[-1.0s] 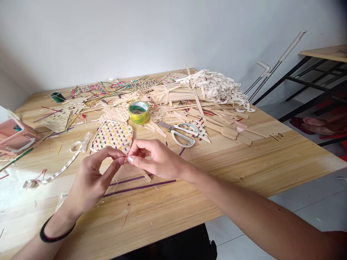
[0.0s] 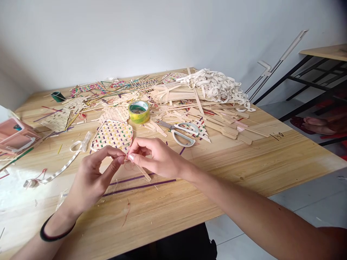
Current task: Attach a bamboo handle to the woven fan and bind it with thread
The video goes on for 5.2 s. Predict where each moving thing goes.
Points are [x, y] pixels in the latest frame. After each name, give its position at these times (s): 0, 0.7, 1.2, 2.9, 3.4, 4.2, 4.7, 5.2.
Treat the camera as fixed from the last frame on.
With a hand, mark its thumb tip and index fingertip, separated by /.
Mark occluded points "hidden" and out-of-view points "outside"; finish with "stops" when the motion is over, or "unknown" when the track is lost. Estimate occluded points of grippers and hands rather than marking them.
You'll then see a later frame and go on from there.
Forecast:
thin red thread: [128, 154] [127, 155] [127, 155] [122, 158] [122, 158] [126, 155] [127, 157] [129, 160]
right hand: [124, 163]/[132, 161] [126, 162]/[131, 162] [126, 163]/[131, 162] [120, 173]/[127, 162] [120, 168]/[125, 159] [125, 161]/[130, 163] [125, 163]/[132, 165] [126, 164]/[134, 165]

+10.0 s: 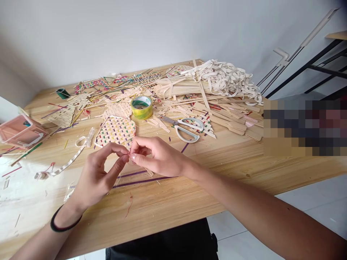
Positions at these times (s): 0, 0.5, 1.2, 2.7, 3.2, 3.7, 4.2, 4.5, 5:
thin red thread: [130, 153] [130, 153] [129, 153] [131, 153] [131, 153] [131, 150] [153, 127] [155, 124] [163, 130]
left hand: [126, 157]/[129, 157] [126, 157]/[128, 157] [126, 156]/[128, 156] [127, 157]/[129, 157] [127, 158]/[129, 159] [128, 157]/[129, 158] [115, 144]/[118, 150] [113, 144]/[118, 148] [113, 142]/[118, 141]
right hand: [128, 161]/[134, 160] [128, 160]/[134, 160] [128, 160]/[134, 160] [128, 159]/[135, 160] [129, 158]/[134, 159] [130, 153]/[135, 155] [143, 119]/[147, 124] [145, 119]/[145, 116] [153, 122]/[156, 116]

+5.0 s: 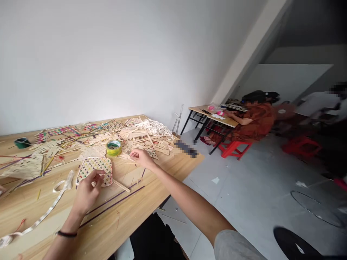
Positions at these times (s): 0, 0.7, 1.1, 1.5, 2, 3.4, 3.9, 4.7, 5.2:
thin red thread: [134, 162] [139, 160] [134, 170] [125, 186] [112, 174] [128, 159] [123, 166] [113, 179] [115, 179]
left hand: [105, 174]/[105, 174] [99, 174]/[94, 179] [104, 170]/[99, 176] [100, 180]/[102, 186] [111, 175]/[113, 181] [96, 179]/[99, 186] [100, 180]/[102, 186] [110, 175]/[112, 183] [114, 177]/[117, 182]
right hand: [127, 157]/[128, 153] [132, 156]/[132, 158] [133, 170]/[130, 171] [122, 184]/[123, 187] [112, 174]/[113, 175] [127, 155]/[127, 157] [132, 146]/[136, 153] [112, 181]/[117, 185] [112, 179]/[121, 183]

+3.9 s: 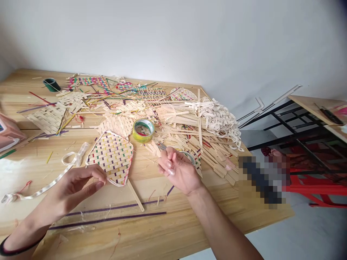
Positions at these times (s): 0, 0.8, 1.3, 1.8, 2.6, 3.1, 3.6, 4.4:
thin red thread: [141, 180] [121, 192] [124, 193] stops
left hand: [103, 181]/[105, 187] [116, 187]/[117, 196] [122, 188]/[125, 195] [120, 191]/[125, 194] stops
right hand: [171, 154]/[170, 162] [117, 199]/[123, 204] [117, 199]/[130, 205] [118, 197]/[130, 203] [119, 199]/[129, 203] [118, 200]/[129, 204] [118, 201]/[128, 205] [116, 201]/[127, 206]

